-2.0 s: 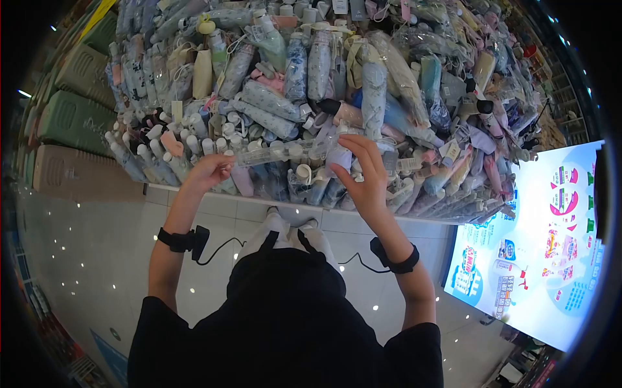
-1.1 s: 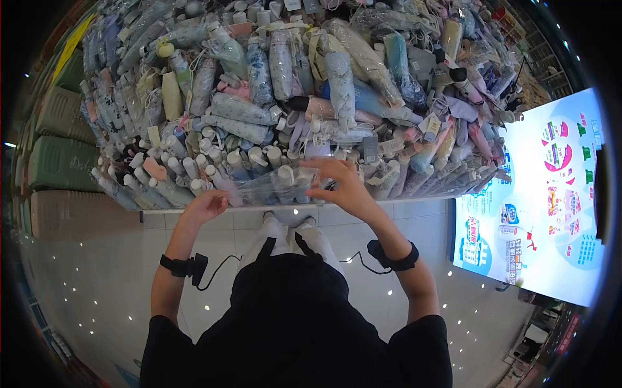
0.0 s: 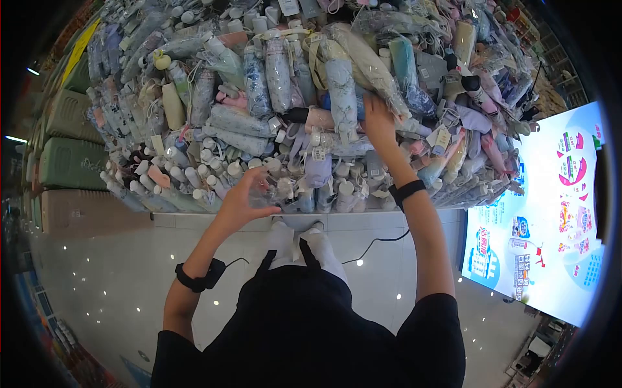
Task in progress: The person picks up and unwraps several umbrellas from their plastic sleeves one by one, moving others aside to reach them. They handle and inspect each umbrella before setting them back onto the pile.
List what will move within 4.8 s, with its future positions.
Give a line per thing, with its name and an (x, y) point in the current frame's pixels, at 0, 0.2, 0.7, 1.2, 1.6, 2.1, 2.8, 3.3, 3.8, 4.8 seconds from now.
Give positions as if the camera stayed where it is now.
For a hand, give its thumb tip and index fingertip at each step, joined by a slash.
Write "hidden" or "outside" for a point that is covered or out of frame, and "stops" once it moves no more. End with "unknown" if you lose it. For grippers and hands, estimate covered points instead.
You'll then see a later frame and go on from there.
blue gradient folded umbrella: (377, 111) (379, 111) (377, 108) (402, 164) (374, 188) (353, 198) (350, 211) (351, 211) (346, 214) (343, 206)
clear plastic sleeve: (267, 192) (260, 191) (347, 155) (315, 171) (299, 168) (292, 178) (297, 196) (244, 189) (237, 189) hidden
left hand: (278, 211)/(266, 170) (272, 209)/(258, 169) (346, 172)/(347, 148) (308, 192)/(305, 153) (280, 192)/(280, 159) (273, 204)/(278, 168) (294, 229)/(302, 188) (296, 217)/(305, 173) (296, 210)/(304, 172) (308, 187)/(338, 177)
right hand: (365, 119)/(367, 98) (369, 118)/(368, 97) (360, 109)/(370, 88) (392, 173)/(402, 141) (367, 202)/(360, 161) (354, 211)/(332, 176) (346, 223)/(329, 191) (341, 223)/(340, 186) (336, 228)/(337, 194) (322, 206)/(336, 154)

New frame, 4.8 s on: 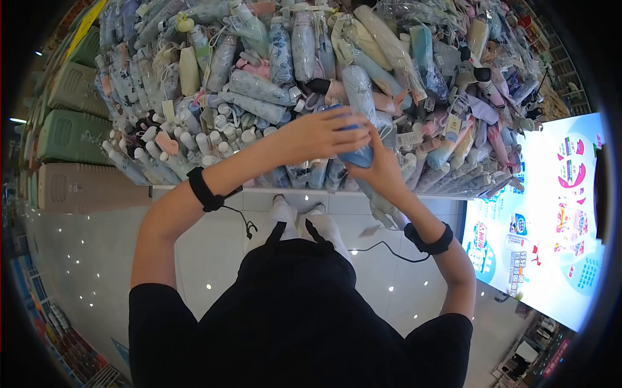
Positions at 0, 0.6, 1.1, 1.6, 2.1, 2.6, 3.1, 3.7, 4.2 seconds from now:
blue gradient folded umbrella: (367, 170) (361, 179) (294, 223) (286, 236) (286, 215) (280, 228) (235, 306) (276, 312) (298, 266)
clear plastic sleeve: hidden hidden hidden (242, 212) (242, 212) (243, 224) (217, 270) (252, 261) (278, 237)
left hand: (336, 147)/(368, 137) (232, 197)/(224, 185) (218, 240)/(216, 236) (263, 233)/(264, 227) (262, 208)/(253, 198) (242, 228)/(235, 219) (214, 285)/(205, 265) (244, 269)/(245, 247) (266, 247)/(265, 235)
right hand: (347, 168)/(363, 118) (354, 186)/(364, 152) (293, 233)/(285, 205) (284, 240)/(284, 230) (283, 220)/(284, 209) (277, 233)/(278, 221) (244, 312)/(224, 297) (282, 317)/(256, 302) (305, 276)/(283, 258)

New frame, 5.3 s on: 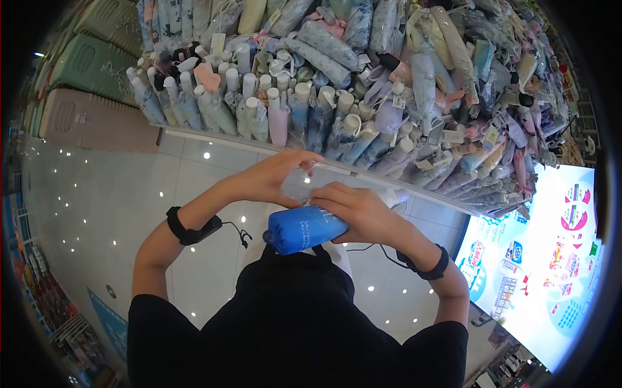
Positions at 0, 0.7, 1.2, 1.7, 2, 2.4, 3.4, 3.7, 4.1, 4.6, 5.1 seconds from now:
blue gradient folded umbrella: (330, 221) (358, 198) (355, 192) (354, 193) (352, 194) (354, 200) (357, 191) (349, 189) (339, 180) (338, 176) (340, 167)
clear plastic sleeve: (307, 180) (287, 184) (284, 183) (281, 183) (280, 186) (264, 192) (252, 167) (261, 134) (299, 97) (301, 88) (332, 52)
left hand: (298, 207)/(321, 159) (279, 196)/(301, 157) (288, 198)/(303, 159) (288, 199)/(305, 155) (295, 199)/(310, 155) (288, 175)/(295, 169) (297, 199)/(311, 167) (311, 192)/(327, 162) (313, 169)/(332, 151) (322, 160)/(337, 143) (313, 142)/(317, 112)
right hand: (337, 236)/(315, 204) (356, 214)/(353, 180) (355, 207)/(353, 170) (350, 208)/(352, 174) (350, 209)/(351, 173) (352, 213)/(352, 178) (357, 206)/(349, 168) (342, 197)/(339, 153) (332, 183)/(330, 133) (331, 182)/(333, 132) (330, 170)/(346, 118)

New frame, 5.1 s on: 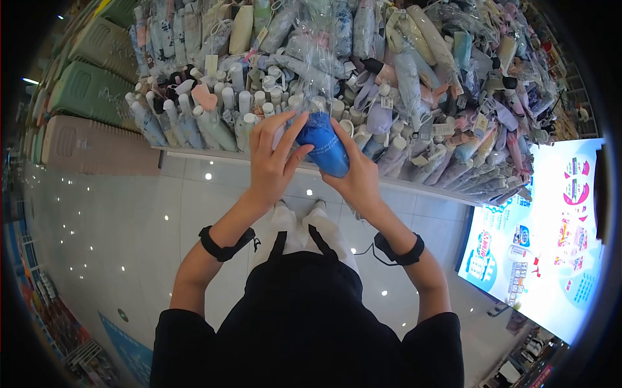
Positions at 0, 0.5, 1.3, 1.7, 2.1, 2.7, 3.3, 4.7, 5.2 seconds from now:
blue gradient folded umbrella: (335, 167) (334, 173) (341, 172) (345, 172) (344, 173) (337, 172) (319, 174) (273, 176) (264, 211)
clear plastic sleeve: (317, 63) (316, 69) (326, 72) (332, 69) (328, 73) (320, 80) (294, 96) (270, 172) (262, 205)
left hand: (308, 146)/(308, 119) (291, 131)/(281, 121) (303, 137)/(298, 129) (307, 131)/(302, 124) (307, 132)/(309, 127) (311, 149)/(315, 147) (317, 125)/(312, 120) (273, 172)/(279, 169) (257, 188)/(273, 193)
right hand: (327, 172)/(335, 121) (322, 181)/(340, 124) (328, 179)/(345, 127) (333, 176)/(350, 124) (332, 177)/(353, 123) (328, 177)/(347, 128) (299, 165)/(327, 130) (284, 219)/(307, 208) (262, 229)/(248, 208)

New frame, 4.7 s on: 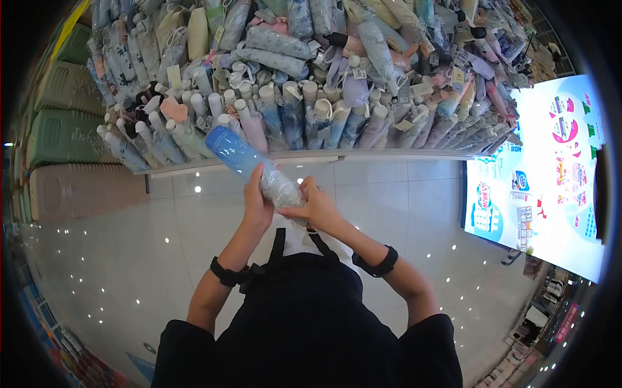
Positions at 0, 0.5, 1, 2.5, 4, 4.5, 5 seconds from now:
blue gradient folded umbrella: (260, 172) (261, 209) (300, 172) (274, 129) stops
clear plastic sleeve: (256, 168) (257, 203) (296, 171) (274, 129) stops
clear plastic sleeve: hidden hidden hidden (219, 170) (218, 116) (215, 96) (202, 80)
gray-blue floral folded umbrella: (274, 62) (274, 62) (274, 62) (274, 62) (262, 65) (276, 23) (255, 21)
left hand: (259, 167)/(265, 163) (246, 187)/(264, 189) (272, 165)/(266, 157) (194, 178)/(196, 180) (225, 125)/(211, 105) (221, 108)/(207, 77) (210, 94)/(190, 66)
right hand: (281, 212)/(302, 195) (261, 227)/(242, 210) (296, 179)/(299, 159) (253, 168)/(251, 159) (263, 72)/(275, 68) (261, 18)/(259, 14) (229, 26)/(241, 18)

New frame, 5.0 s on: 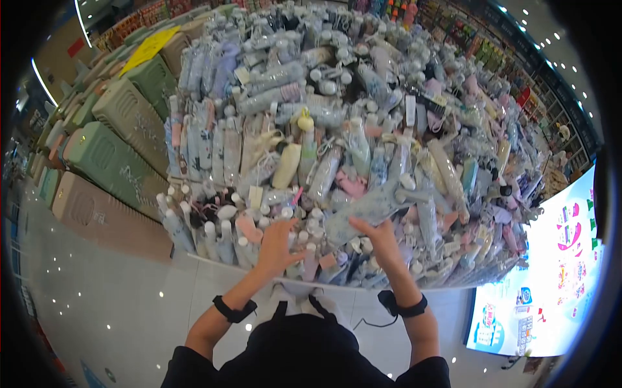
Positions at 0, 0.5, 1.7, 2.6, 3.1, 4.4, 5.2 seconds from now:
clear plastic sleeve: (303, 238) (320, 230) (312, 213) (339, 257) (415, 223) (385, 45) (380, 51)
gray-blue floral folded umbrella: (365, 213) (349, 209) (316, 206) (345, 248) (421, 215) (390, 38) (385, 45)
pale blue wrapped umbrella: hidden hidden hidden (266, 40) (266, 40) (266, 40) (277, 12)
left hand: (306, 251)/(295, 221) (329, 242)/(318, 207) (313, 224)/(297, 189) (90, 352)/(69, 346) (44, 214)/(49, 192) (244, 32)/(244, 26) (268, 20)/(266, 8)
right hand: (352, 222)/(358, 209) (330, 220)/(334, 202) (311, 242)/(332, 193) (330, 245)/(361, 197) (422, 214)/(465, 172) (369, 10)/outside (374, 27)/(411, 11)

